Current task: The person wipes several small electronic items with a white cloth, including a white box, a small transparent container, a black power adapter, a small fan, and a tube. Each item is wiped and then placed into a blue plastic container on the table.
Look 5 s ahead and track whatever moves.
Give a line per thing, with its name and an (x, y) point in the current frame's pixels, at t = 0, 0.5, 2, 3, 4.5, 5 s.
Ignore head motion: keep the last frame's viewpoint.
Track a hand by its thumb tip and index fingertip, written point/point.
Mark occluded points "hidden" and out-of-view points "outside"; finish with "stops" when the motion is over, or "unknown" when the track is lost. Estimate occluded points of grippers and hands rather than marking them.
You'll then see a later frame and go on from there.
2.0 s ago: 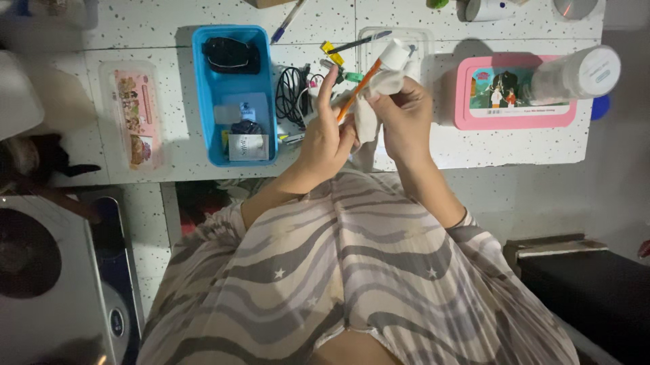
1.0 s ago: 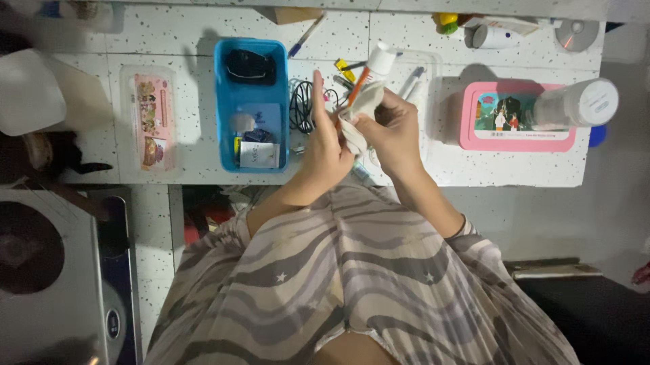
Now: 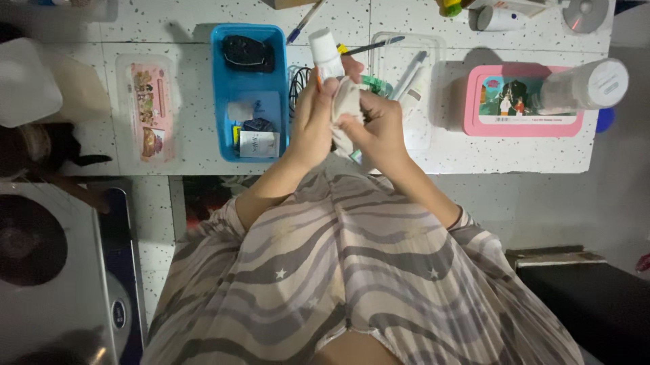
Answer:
white and orange glue tube: (329, 71) (328, 82) (368, 107) (361, 111) (355, 103) (345, 109)
white cloth: (346, 109) (344, 130) (378, 84) (379, 92) (390, 104) (378, 116)
left hand: (326, 81)/(350, 68) (323, 91)/(353, 87) (358, 125)/(352, 75) (350, 130)/(346, 77) (355, 117)/(330, 44) (344, 121)/(324, 51)
right hand: (342, 115)/(344, 116) (337, 130)/(331, 131) (393, 72)/(385, 74) (369, 94)/(386, 92) (401, 79)/(403, 66) (388, 105)/(389, 94)

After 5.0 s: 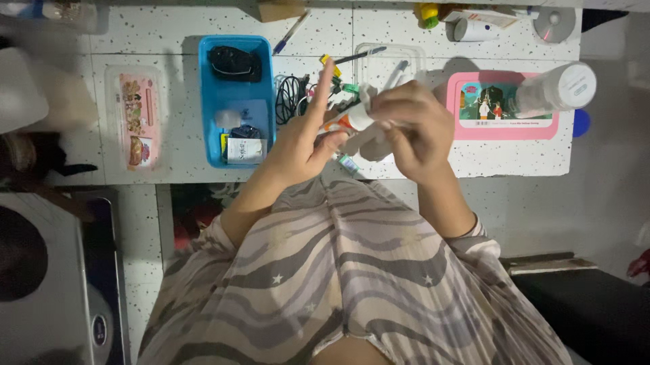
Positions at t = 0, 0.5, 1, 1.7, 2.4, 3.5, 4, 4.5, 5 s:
white and orange glue tube: (343, 123) (343, 122) (346, 91) (334, 102) (312, 142) (271, 111) (286, 93) stops
white cloth: (378, 132) (375, 129) (333, 102) (387, 108) (397, 102) stops
left hand: (342, 134)/(322, 68) (336, 131)/(327, 71) (315, 113)/(335, 79) (332, 97)/(328, 72) (225, 155)/(188, 128) (277, 118)/(262, 86) (282, 100)/(284, 86) (277, 99)/(276, 90) (277, 101)/(277, 88)
right hand: (385, 119)/(387, 110) (390, 118)/(399, 102) (329, 139)/(328, 110) (408, 128)/(402, 121) (344, 130)/(340, 121) (309, 121)/(308, 124) (311, 106)/(319, 97) (307, 103)/(307, 86) (302, 111)/(304, 104)

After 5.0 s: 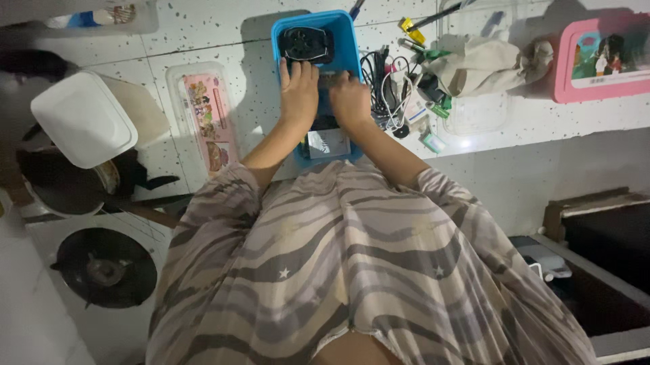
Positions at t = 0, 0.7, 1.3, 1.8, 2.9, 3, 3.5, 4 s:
white and orange glue tube: (326, 79) (248, 118) stops
white cloth: (484, 66) (484, 66) (484, 66) (484, 66) (414, 111) (412, 117) (415, 152) (347, 156)
black power adapter: (431, 87) (431, 87) (431, 87) (431, 87) (369, 104) (369, 100) (356, 93) (354, 128)
left hand: (312, 84)/(310, 70) (344, 123)/(331, 83) (347, 134)/(337, 96) (333, 135)/(322, 94) (365, 115)/(360, 85) (367, 109)/(363, 76) (363, 102)/(345, 71) (367, 139)/(344, 96)
right hand: (338, 91)/(340, 82) (354, 120)/(363, 86) (347, 121)/(345, 93) (388, 110)/(413, 72) (456, 91)/(456, 88) (462, 93)/(459, 96) (441, 104)/(444, 99) (375, 126)/(382, 108)

